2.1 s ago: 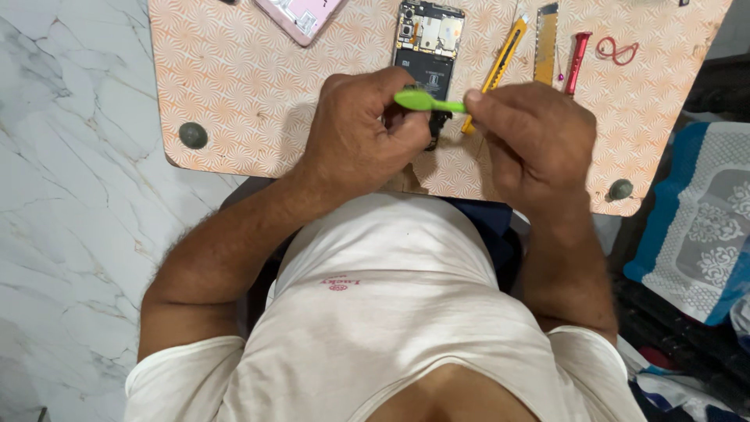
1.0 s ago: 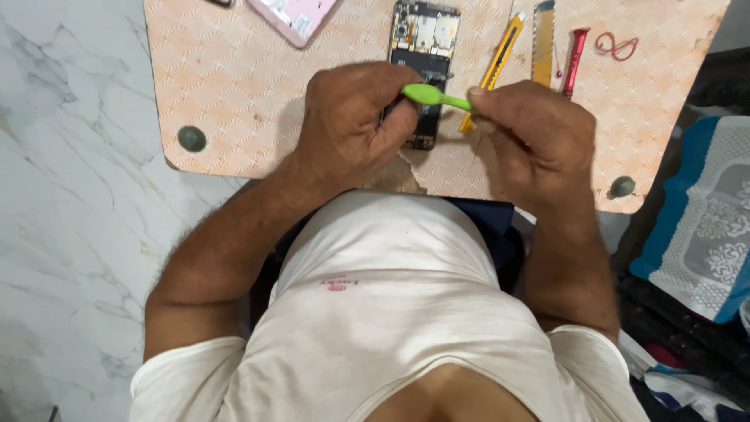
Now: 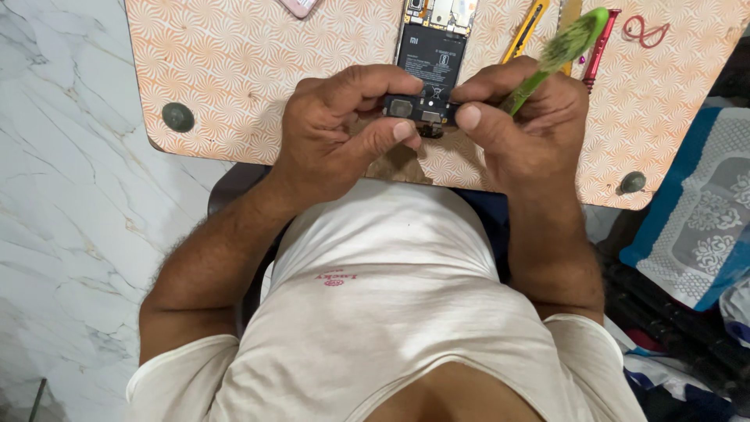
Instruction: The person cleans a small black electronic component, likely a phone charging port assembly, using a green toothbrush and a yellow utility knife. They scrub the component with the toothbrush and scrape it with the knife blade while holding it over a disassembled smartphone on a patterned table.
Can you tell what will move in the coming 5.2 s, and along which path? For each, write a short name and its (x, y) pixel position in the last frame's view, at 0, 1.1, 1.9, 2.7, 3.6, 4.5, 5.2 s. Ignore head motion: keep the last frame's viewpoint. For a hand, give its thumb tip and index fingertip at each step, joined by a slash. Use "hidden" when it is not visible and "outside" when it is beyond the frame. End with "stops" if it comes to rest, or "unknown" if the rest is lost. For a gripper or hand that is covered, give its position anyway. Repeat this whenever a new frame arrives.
green toothbrush: (537, 77) (550, 126) (591, 8) stops
yellow utility knife: (523, 33) (523, 33) (545, 53) (516, 98) (598, 82) (570, 57) (565, 57)
small black phone component: (420, 110) (451, 31) (442, 52) (448, 59) (451, 46) (451, 56) (447, 49)
left hand: (406, 124)/(411, 88) (435, 48)/(433, 7) (419, 67)/(425, 37) (432, 80)/(442, 41) (439, 62)/(454, 32) (421, 32)/(459, 30) (445, 57)/(457, 29)
right hand: (467, 112)/(474, 104) (508, 138)/(557, 89) (528, 72)/(534, 49) (466, 88)/(521, 59) (523, 111)/(528, 81) (488, 72)/(520, 45) (485, 69)/(512, 39)

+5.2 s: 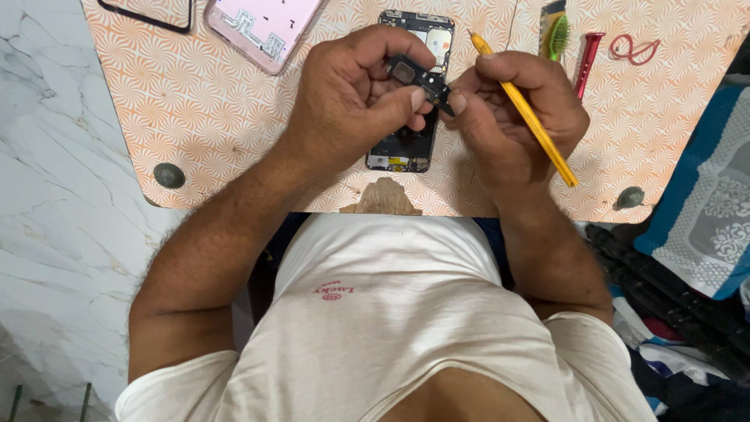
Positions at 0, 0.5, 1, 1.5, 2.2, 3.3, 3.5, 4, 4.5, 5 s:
yellow utility knife: (524, 110) (529, 132) (519, 135) (531, 119) (521, 123) (550, 101) (531, 142) (518, 150) stops
small black phone component: (422, 82) (435, 77) (433, 73) (443, 76) (441, 83) (422, 80) (412, 75) (412, 73) (419, 77) (418, 77)
left hand: (419, 91)/(429, 64) (407, 76)/(430, 63) (408, 80)/(424, 41) (393, 62)/(417, 40) (393, 64)/(414, 39) (419, 101)/(428, 60) (406, 92)/(420, 64) (411, 93)/(425, 74) (418, 96)/(428, 74) (418, 96)/(430, 75)
right hand: (463, 98)/(488, 69) (474, 97)/(508, 81) (466, 92)/(511, 94) (468, 92)/(521, 64) (465, 98)/(521, 70) (514, 88)/(513, 54) (523, 152)/(517, 91) (483, 141)/(482, 104) (463, 128)/(480, 112) (462, 124)/(476, 109)

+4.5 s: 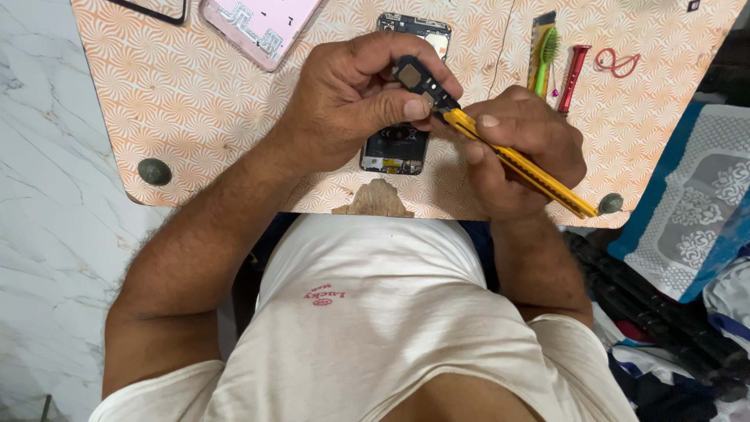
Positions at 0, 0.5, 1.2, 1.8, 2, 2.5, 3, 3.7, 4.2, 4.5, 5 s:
yellow utility knife: (520, 163) (517, 160) (517, 156) (519, 153) (521, 153) (519, 153) (522, 173) (539, 196) (543, 197) (541, 193) (541, 189)
small black phone component: (425, 86) (426, 85) (424, 82) (424, 80) (424, 81) (424, 81) (429, 98) (440, 115) (441, 114) stops
left hand: (425, 105)/(434, 82) (425, 104)/(437, 84) (423, 101)/(436, 83) (423, 99)/(434, 79) (422, 98)/(433, 78) (423, 98)/(434, 79) (431, 113)/(441, 94) (438, 138)/(450, 114) (439, 140)/(450, 112) (438, 139)/(450, 113) (442, 133)/(453, 112)
right hand: (469, 138)/(486, 122) (466, 133)/(482, 120) (467, 129)/(485, 115) (470, 127)/(488, 116) (470, 128)/(486, 115) (469, 127)/(486, 114) (472, 141)/(496, 132) (487, 161)/(509, 155) (492, 160)/(514, 151) (488, 160)/(510, 151) (487, 157)/(510, 146)

